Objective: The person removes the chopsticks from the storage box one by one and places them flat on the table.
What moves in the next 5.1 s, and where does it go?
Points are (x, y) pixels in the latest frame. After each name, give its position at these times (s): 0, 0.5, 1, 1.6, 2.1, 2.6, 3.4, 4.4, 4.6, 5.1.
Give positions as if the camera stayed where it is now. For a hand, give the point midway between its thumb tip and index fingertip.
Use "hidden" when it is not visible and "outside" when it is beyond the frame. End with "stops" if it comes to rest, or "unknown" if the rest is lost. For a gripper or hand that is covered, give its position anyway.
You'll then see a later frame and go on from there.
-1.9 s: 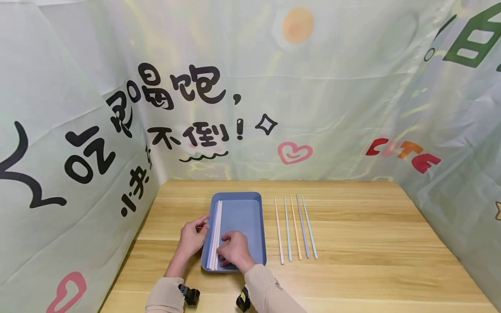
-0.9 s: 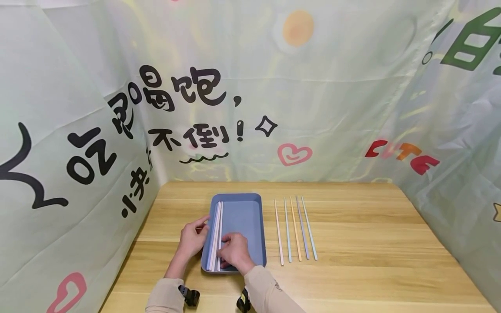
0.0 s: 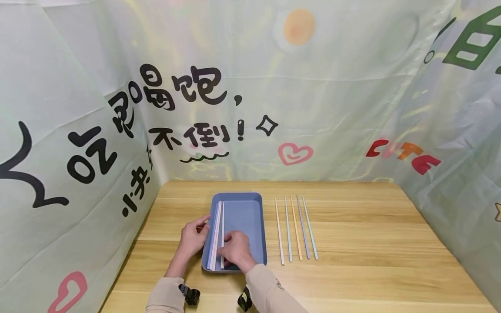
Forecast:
pale pink chopstick: (222, 235) (229, 230) (237, 226) (253, 219) (265, 216) (277, 217) (301, 218) (318, 224) stops
right hand: (225, 249) (232, 242) (240, 238) (255, 232) (269, 228) (281, 229) (305, 229) (324, 236) (326, 238) (326, 240)

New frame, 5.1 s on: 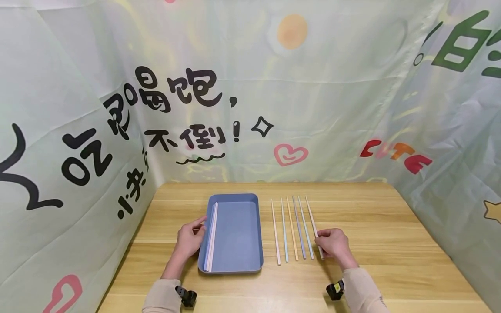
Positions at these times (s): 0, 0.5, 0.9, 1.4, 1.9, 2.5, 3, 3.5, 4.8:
right hand: (322, 240) (321, 242) (321, 240) (310, 232) (295, 228) (275, 229) (259, 231) (249, 233) (223, 246)

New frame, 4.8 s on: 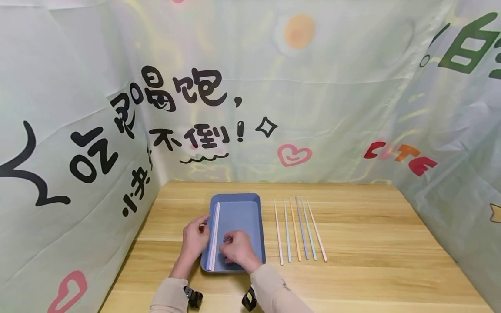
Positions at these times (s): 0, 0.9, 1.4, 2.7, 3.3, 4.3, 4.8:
pale pink chopstick: (217, 237) (217, 237) (216, 237) (223, 235) (230, 231) (255, 219) (267, 216)
right hand: (226, 245) (217, 249) (219, 250) (225, 250) (234, 244) (259, 230) (272, 228)

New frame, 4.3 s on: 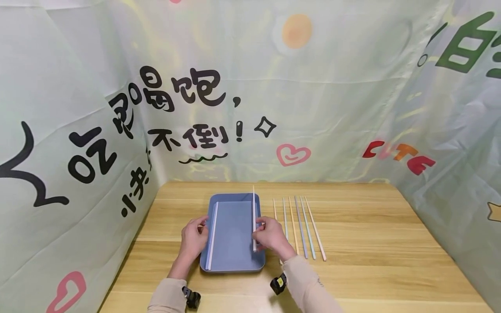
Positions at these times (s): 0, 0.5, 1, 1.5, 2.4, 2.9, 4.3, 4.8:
pale pink chopstick: (254, 219) (266, 216) (282, 216) (296, 216) (321, 221) (324, 224) (321, 228) (321, 228)
right hand: (258, 230) (271, 228) (289, 227) (302, 227) (328, 231) (333, 235) (332, 240) (326, 232)

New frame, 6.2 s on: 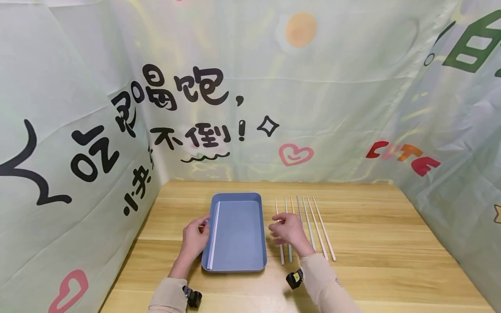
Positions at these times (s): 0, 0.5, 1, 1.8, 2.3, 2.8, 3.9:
right hand: (275, 225) (262, 226) (249, 230) (231, 241) (224, 243) (221, 245) (220, 249)

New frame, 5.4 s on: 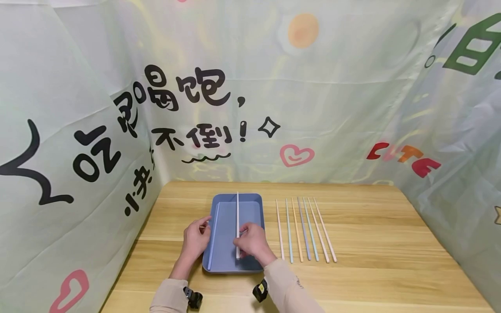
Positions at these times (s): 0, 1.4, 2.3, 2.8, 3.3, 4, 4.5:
pale pink chopstick: (238, 226) (283, 216) (313, 219) (327, 222) (332, 228) stops
right hand: (240, 240) (287, 228) (319, 232) (333, 233) (339, 237) (339, 240) (327, 231)

